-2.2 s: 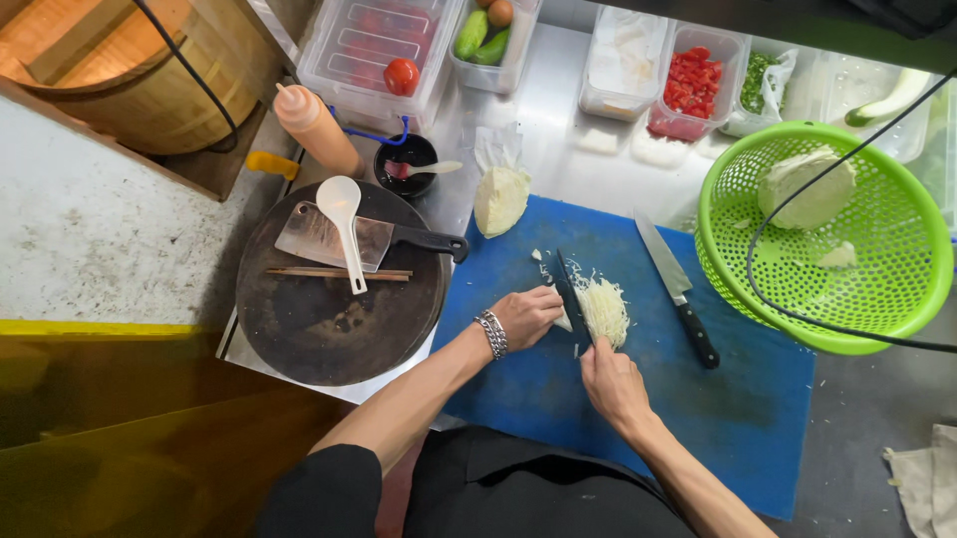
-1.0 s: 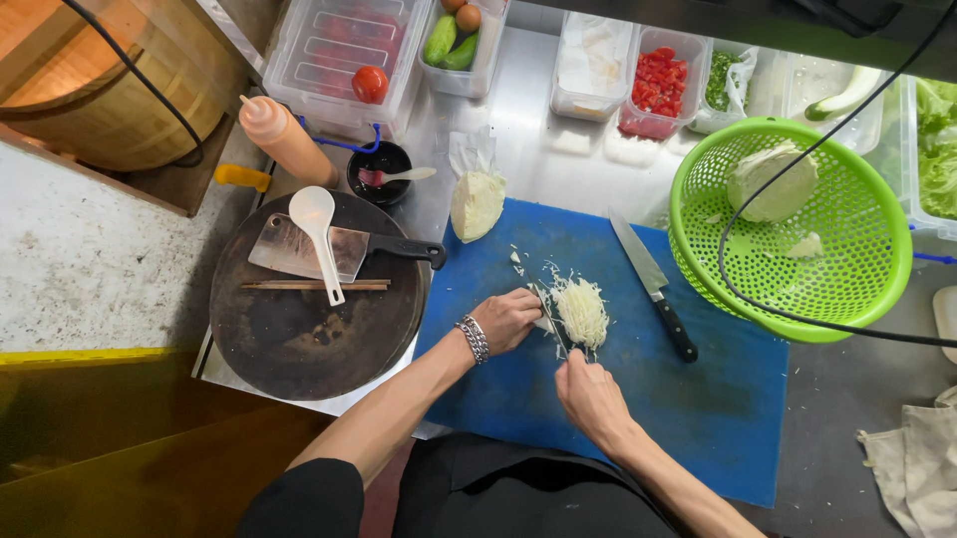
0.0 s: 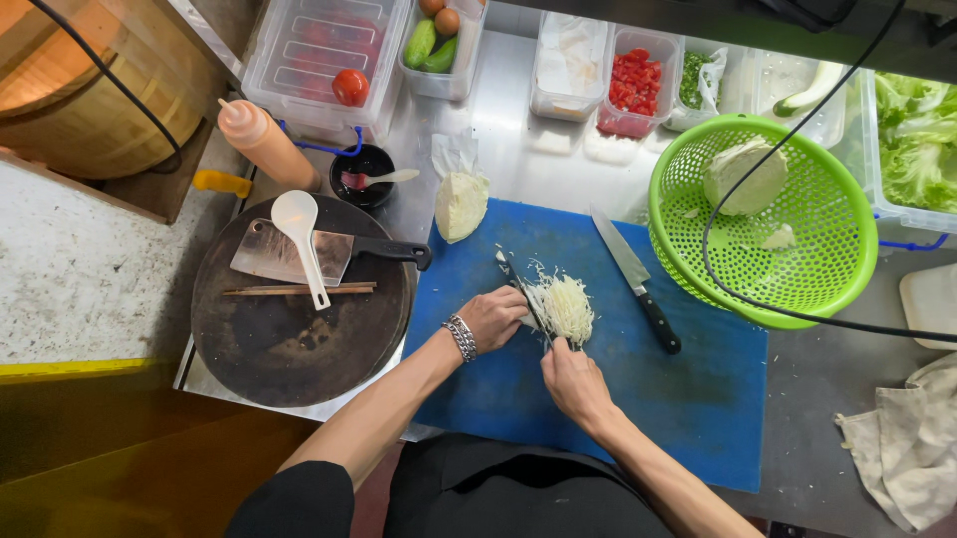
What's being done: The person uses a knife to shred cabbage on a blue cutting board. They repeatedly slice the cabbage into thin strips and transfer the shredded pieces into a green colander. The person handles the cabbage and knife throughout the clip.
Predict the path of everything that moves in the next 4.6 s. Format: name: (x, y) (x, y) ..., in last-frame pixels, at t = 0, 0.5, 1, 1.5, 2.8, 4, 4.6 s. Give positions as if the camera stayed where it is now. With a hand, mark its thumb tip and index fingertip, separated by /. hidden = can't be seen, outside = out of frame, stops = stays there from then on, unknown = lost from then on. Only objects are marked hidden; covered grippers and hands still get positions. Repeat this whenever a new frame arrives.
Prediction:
long knife with wooden handle: (535, 314) (548, 339) (547, 333) (547, 331) (541, 329) (524, 303) (531, 313)
right hand: (549, 355)/(557, 362) (556, 373)/(564, 388) (555, 372)/(564, 384) (553, 368)/(560, 379) (548, 361)/(556, 371) (534, 339)/(541, 349) (538, 349)/(546, 360)

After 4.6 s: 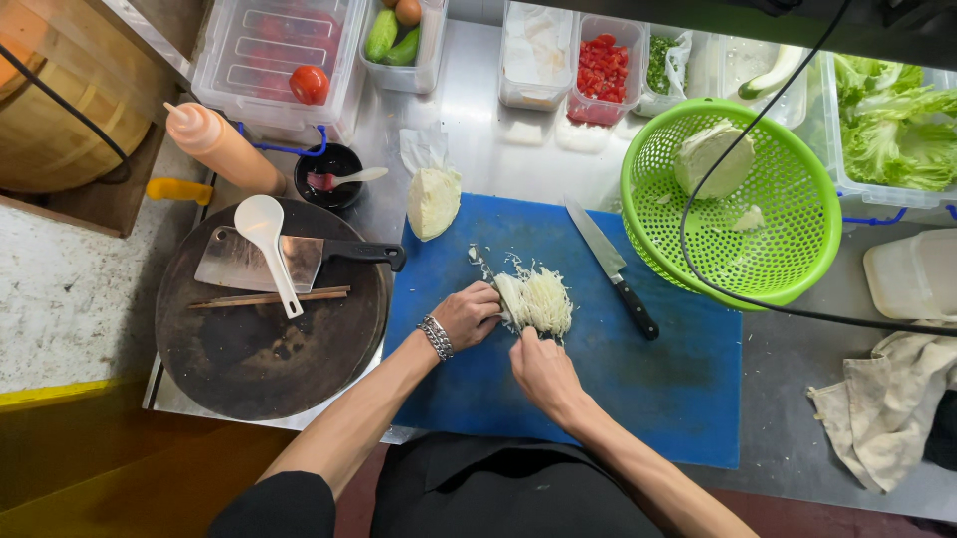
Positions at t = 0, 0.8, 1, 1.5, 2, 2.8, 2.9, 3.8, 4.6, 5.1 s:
long knife with wooden handle: (508, 308) (556, 314) (576, 313) (545, 321) (501, 326) (502, 333) (493, 317) (521, 334) (536, 327) (551, 330)
small cabbage piece: (502, 314) (497, 313) (470, 304) (452, 298) (488, 317) (489, 320) (487, 318) (506, 317) (506, 310) (514, 316)
left hand: (502, 314)/(498, 314) (495, 318)/(493, 311) (468, 313)/(462, 304) (456, 314)/(446, 296) (486, 331)/(484, 324) (489, 325)/(479, 328) (487, 324)/(481, 325) (501, 321)/(493, 322) (500, 317)/(505, 313) (527, 327)/(502, 322)
right hand: (518, 344)/(526, 354) (563, 346)/(564, 359) (585, 347)/(585, 363) (557, 355)/(563, 373) (514, 358)/(523, 371) (517, 366)/(523, 375) (509, 354)/(516, 362) (531, 368)/(538, 376) (545, 362)/(553, 374) (565, 372)/(573, 388)

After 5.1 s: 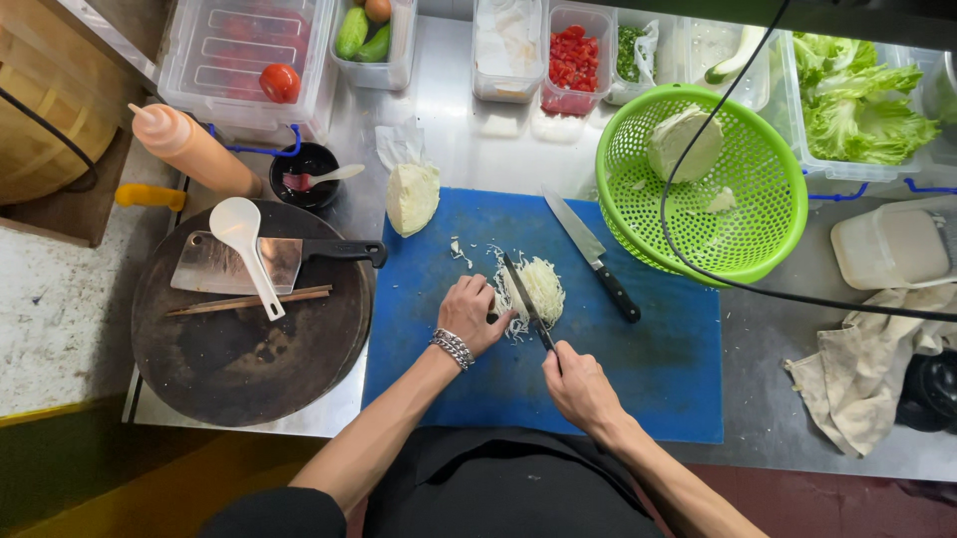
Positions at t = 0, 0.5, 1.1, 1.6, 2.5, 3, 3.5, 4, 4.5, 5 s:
long knife with wooden handle: (535, 317) (504, 317) (500, 313) (510, 326) (510, 319) (518, 324) (498, 293) (516, 325) (493, 291) (509, 320)
left hand: (511, 316)/(487, 313) (481, 311)/(481, 301) (482, 309)/(484, 305) (487, 307)/(475, 312) (487, 303)/(488, 300) stops
right hand: (550, 357)/(559, 373) (521, 354)/(528, 367) (511, 345)/(517, 352) (522, 365)/(531, 375) (521, 355)/(528, 362) (527, 357)/(534, 367) (507, 328)/(514, 334) (526, 361)/(534, 371) (504, 324)/(511, 331) (518, 353)/(526, 363)

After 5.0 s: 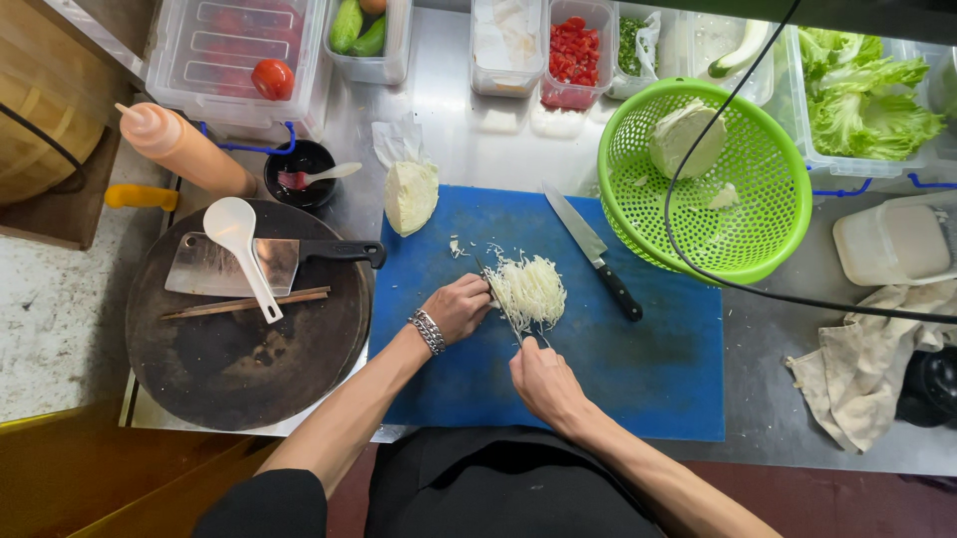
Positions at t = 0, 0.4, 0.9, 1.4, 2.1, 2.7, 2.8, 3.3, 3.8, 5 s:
long knife with wooden handle: (510, 321) (491, 291) (510, 324) (492, 298) (511, 313) (584, 311) (579, 318) (592, 322) (571, 348) (590, 347)
small cabbage piece: (493, 300) (491, 301) (492, 302) (489, 302) (456, 253) (416, 270) stops
left hand: (494, 303)/(483, 307) (491, 304)/(487, 305) (493, 305)/(480, 309) (489, 304)/(482, 307) (479, 288)/(474, 289) (488, 307)/(485, 282) (511, 316)/(495, 278) (509, 319)/(498, 286) (525, 328)/(506, 277) (508, 323)/(496, 282)
right hand: (519, 355)/(527, 365) (501, 324)/(509, 332) (520, 360)/(528, 369) (501, 332)/(508, 339) (522, 347)/(524, 361) (594, 340)/(600, 361) (589, 347)/(595, 365) (599, 354)/(605, 377) (579, 376)/(592, 387) (596, 375)/(602, 391)

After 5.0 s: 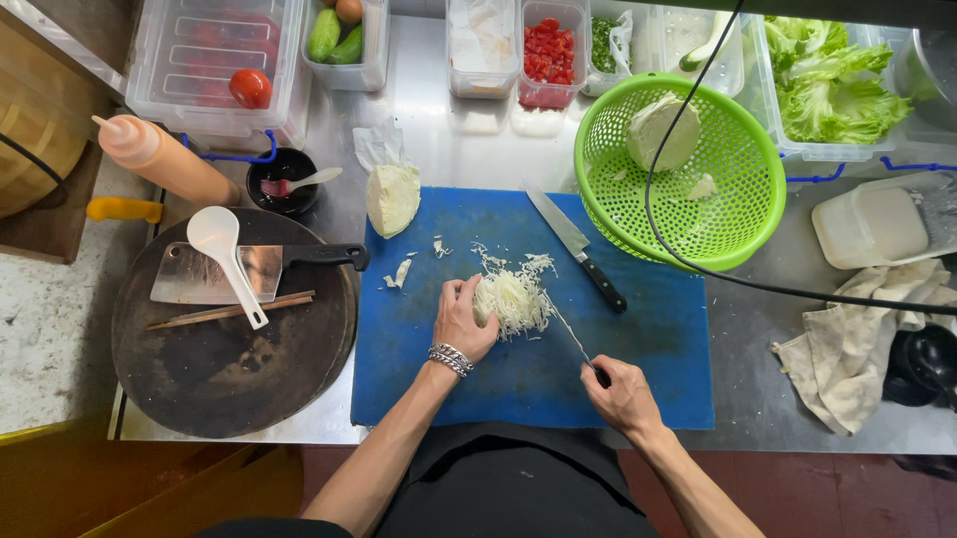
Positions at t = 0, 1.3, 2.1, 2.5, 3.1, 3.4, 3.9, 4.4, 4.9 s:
long knife with wooden handle: (576, 339) (560, 344) (542, 362) (573, 324) (534, 344) (585, 319) (720, 214) (653, 274) (559, 325)
pile of shredded cabbage: (510, 300) (497, 307) (502, 305) (503, 305) (508, 300) (557, 267) (691, 207) (661, 212) (661, 212)
left hand: (493, 319)/(480, 279) (483, 315)/(455, 270) (458, 317)/(457, 278) (472, 313)/(454, 275) (538, 310)/(488, 270) (580, 274)/(541, 239) (696, 196)/(674, 153) (498, 220)/(519, 209) (488, 288)/(487, 255)
right hand: (582, 367)/(590, 382) (569, 369)/(577, 382) (564, 387)/(587, 410) (583, 353)/(593, 376) (537, 360)/(549, 376) (580, 339)/(590, 359) (717, 244)/(719, 278) (678, 300)/(666, 325) (569, 350)/(577, 356)

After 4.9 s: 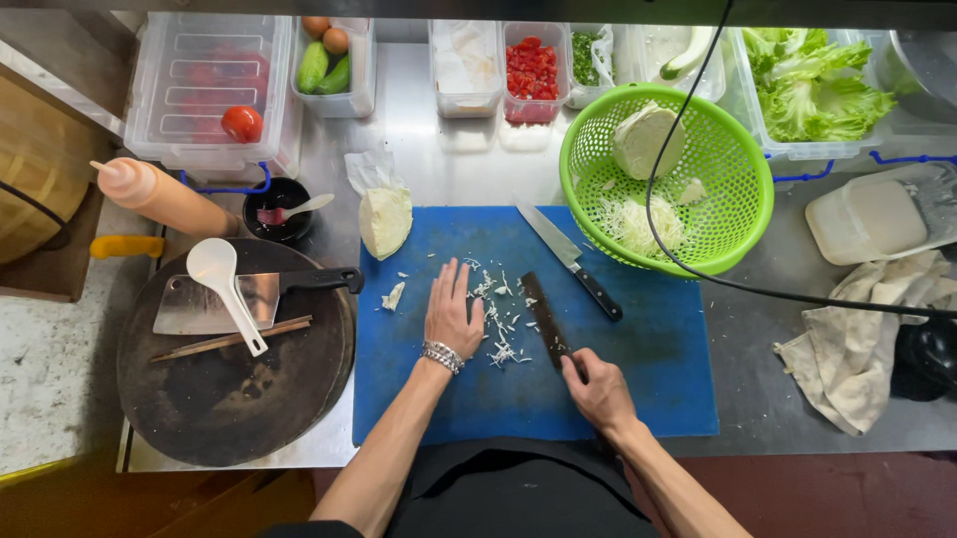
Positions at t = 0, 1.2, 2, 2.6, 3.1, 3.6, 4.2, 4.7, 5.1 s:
long knife with wooden handle: (552, 335) (513, 349) (736, 201) (700, 224) (554, 273) (498, 289) stops
cabbage wedge: (384, 221) (384, 221) (384, 221) (384, 221) (385, 213) (423, 231) (459, 278) (466, 282) (466, 285)
left hand: (479, 302)/(476, 269) (512, 327)/(505, 304) (663, 265)/(692, 200) (550, 213)/(572, 195) (405, 230)/(360, 203) (442, 238)/(403, 226) (468, 262)/(467, 258) (472, 264)/(474, 262) (474, 275)/(477, 268)
right hand: (562, 360)/(571, 365) (524, 350)/(528, 362) (705, 239)/(705, 251) (692, 258)/(684, 271) (562, 322)/(576, 318) (520, 311)/(526, 305) (466, 291)/(472, 259) (470, 299)/(479, 261) (462, 301)/(473, 262)

